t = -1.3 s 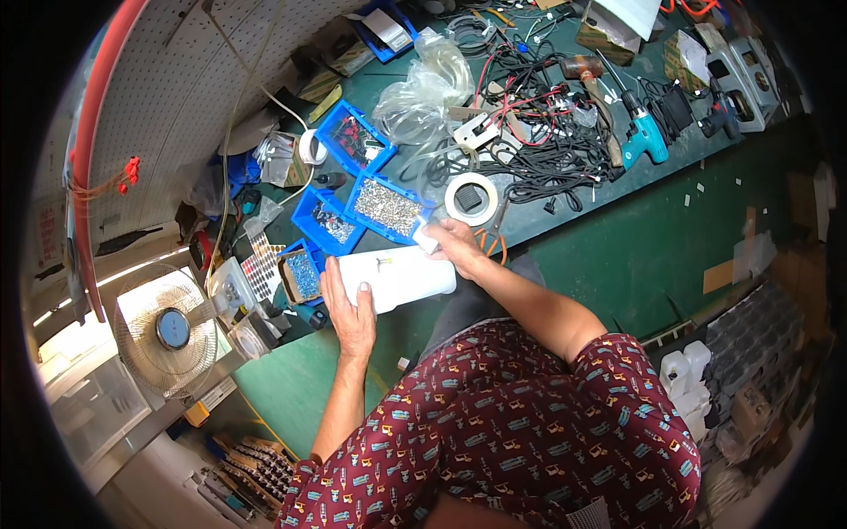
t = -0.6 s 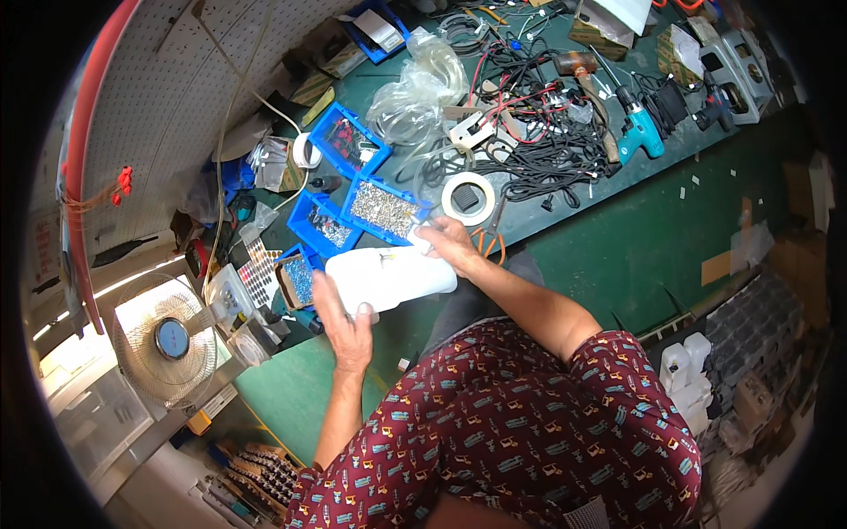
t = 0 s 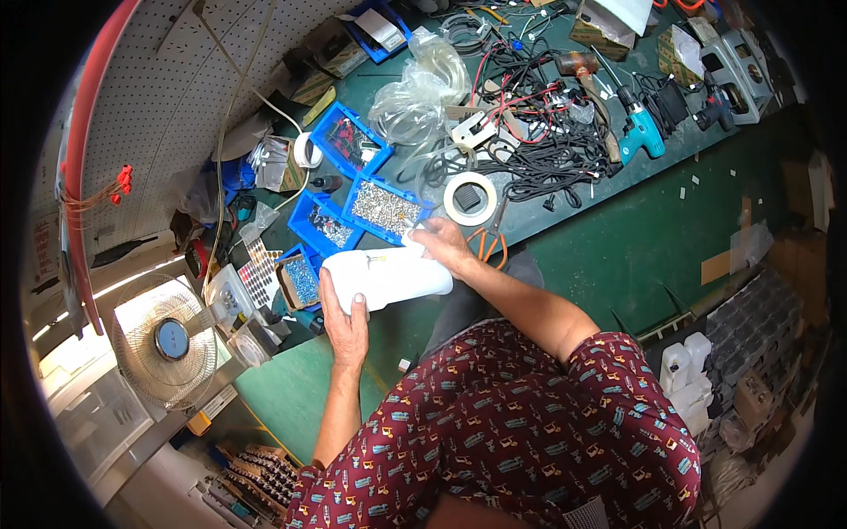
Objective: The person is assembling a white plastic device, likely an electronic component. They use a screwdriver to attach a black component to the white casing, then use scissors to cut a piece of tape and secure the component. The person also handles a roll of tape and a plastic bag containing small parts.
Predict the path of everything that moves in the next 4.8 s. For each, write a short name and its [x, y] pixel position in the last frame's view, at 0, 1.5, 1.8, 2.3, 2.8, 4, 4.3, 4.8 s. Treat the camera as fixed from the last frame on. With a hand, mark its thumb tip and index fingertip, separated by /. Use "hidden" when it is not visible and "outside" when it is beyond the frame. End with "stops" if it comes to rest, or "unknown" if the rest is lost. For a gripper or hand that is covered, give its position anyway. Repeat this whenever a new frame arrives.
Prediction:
left hand: [357, 297]/[324, 271] [359, 293]/[325, 269] [361, 291]/[328, 263] [365, 256]/[367, 243] [361, 269]/[365, 261] [363, 274]/[369, 261] [361, 273]/[366, 262] [365, 276]/[376, 249]
right hand: [411, 232]/[419, 229] [409, 236]/[414, 232] [409, 236]/[414, 230] [399, 242]/[408, 233] [393, 246]/[405, 236] stops

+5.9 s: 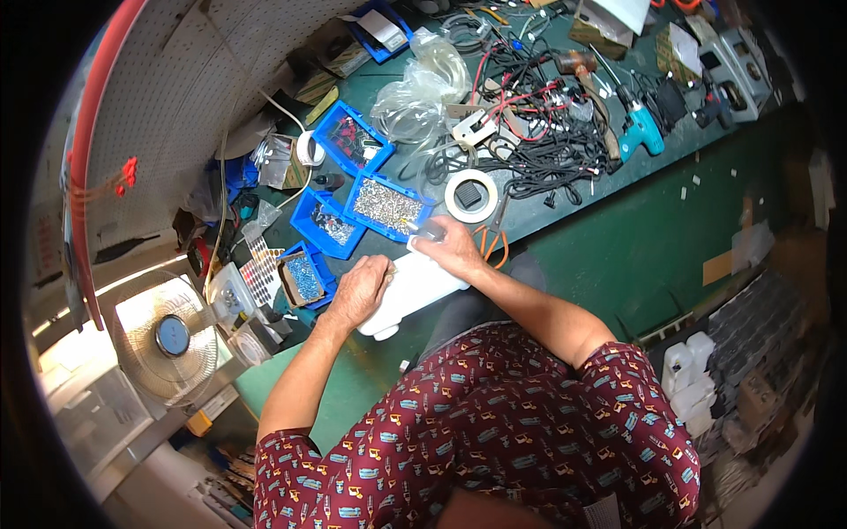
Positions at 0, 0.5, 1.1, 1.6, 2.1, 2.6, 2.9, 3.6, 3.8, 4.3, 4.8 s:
white plastic tank: [408, 287] [418, 277] [422, 276] [419, 278] stops
small black and white pump component: [429, 233] [433, 246] [438, 244] [433, 248] [432, 247] [429, 248] [429, 248] [433, 251] [430, 247] [431, 252] [425, 256]
left hand: [388, 278]/[385, 271] [406, 263]/[404, 255] [406, 264]/[404, 255] [407, 263]/[405, 256] [409, 262]/[407, 256] [412, 264]/[411, 257] [414, 266]/[412, 259] [420, 268]/[419, 261] [410, 267]/[410, 258] stops
right hand: [414, 240]/[426, 228] [437, 265]/[427, 233] [451, 256]/[436, 229] [445, 263]/[428, 233] [444, 260]/[428, 233] [445, 261]/[428, 235] [446, 262]/[428, 236] [453, 264]/[430, 240] [449, 262]/[429, 237] [446, 269]/[430, 242] [441, 273]/[421, 239]

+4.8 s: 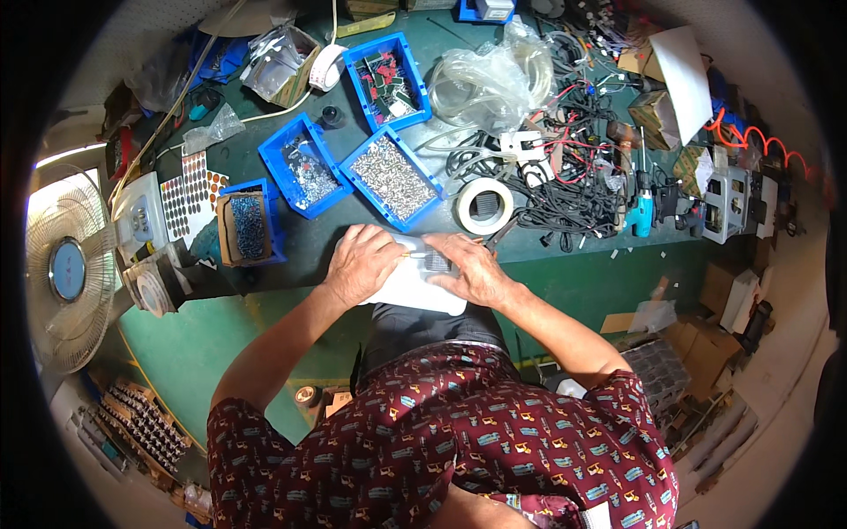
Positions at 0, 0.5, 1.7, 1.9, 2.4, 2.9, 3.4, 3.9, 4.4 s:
roll of white tape: [484, 206] [484, 206] [484, 206] [484, 206] [484, 206] [484, 206] [484, 206] [485, 200] [514, 227]
left hand: [397, 260]/[402, 253] [398, 304]/[412, 250] [412, 300]/[430, 236] [414, 293]/[430, 239] [416, 292]/[432, 240] [407, 299]/[418, 223] [421, 290]/[417, 217] [420, 276]/[410, 232] [533, 268]/[523, 244]
right hand: [434, 278]/[428, 234] [460, 267]/[456, 251] [441, 297]/[456, 237] [440, 296]/[450, 232] [440, 289]/[443, 242] [426, 293]/[439, 228] [485, 227]/[498, 203] [501, 197]/[514, 189] [514, 232]/[506, 222]

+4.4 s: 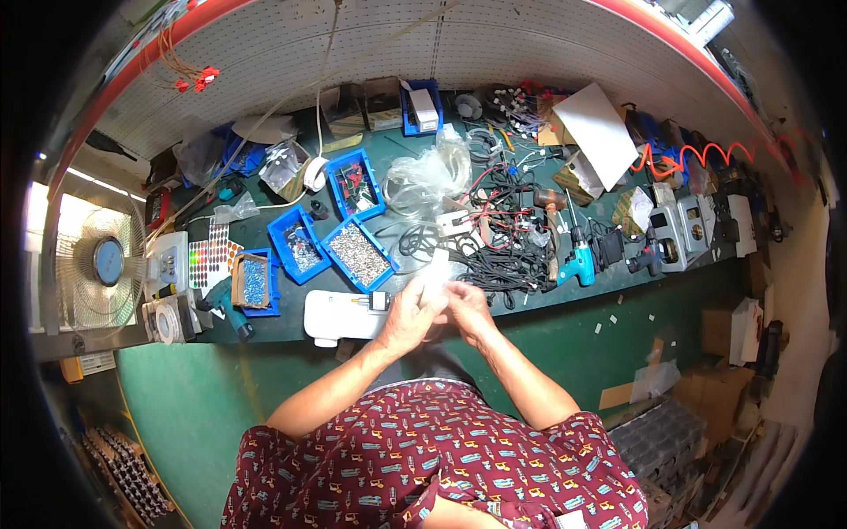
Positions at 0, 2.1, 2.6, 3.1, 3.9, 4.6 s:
roll of white tape: [435, 275] [378, 362] [383, 379] [383, 360] [384, 350] [388, 365]
left hand: [446, 299]/[442, 286] [379, 357]/[387, 370] [383, 374]/[392, 386] [385, 352]/[392, 362] [392, 338]/[400, 350] [393, 359]/[404, 372]
right hand: [444, 286]/[440, 281] [396, 346]/[379, 288] [389, 340]/[381, 296] [389, 340]/[383, 299] [386, 342]/[380, 285] [382, 326]/[386, 279]

